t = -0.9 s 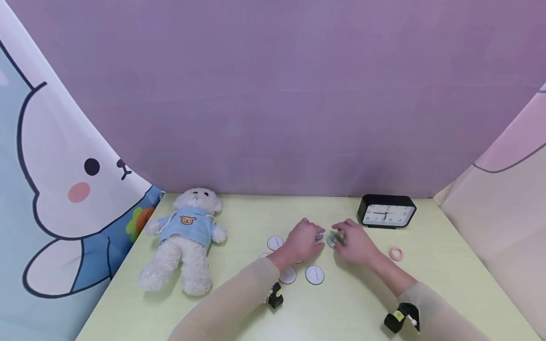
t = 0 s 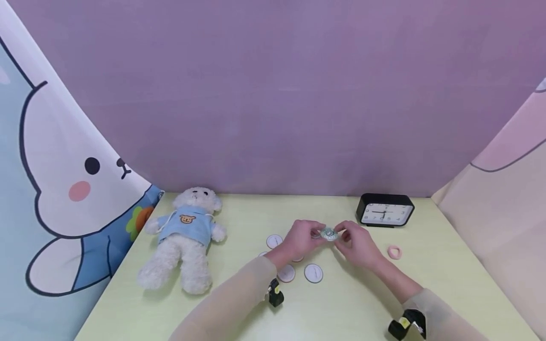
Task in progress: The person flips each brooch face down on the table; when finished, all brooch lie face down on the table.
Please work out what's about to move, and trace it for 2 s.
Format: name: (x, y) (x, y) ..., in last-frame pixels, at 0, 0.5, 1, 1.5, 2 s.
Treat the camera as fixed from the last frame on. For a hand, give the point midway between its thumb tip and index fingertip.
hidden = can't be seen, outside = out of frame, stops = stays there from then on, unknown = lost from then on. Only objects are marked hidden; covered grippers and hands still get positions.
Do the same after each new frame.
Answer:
round brooch with a blue-green front and white back: (329, 234) (326, 225) (326, 223) (322, 235) (321, 244)
left hand: (325, 234) (321, 221) (320, 225) (317, 237) (317, 247)
right hand: (333, 238) (331, 229) (330, 223) (325, 237) (324, 247)

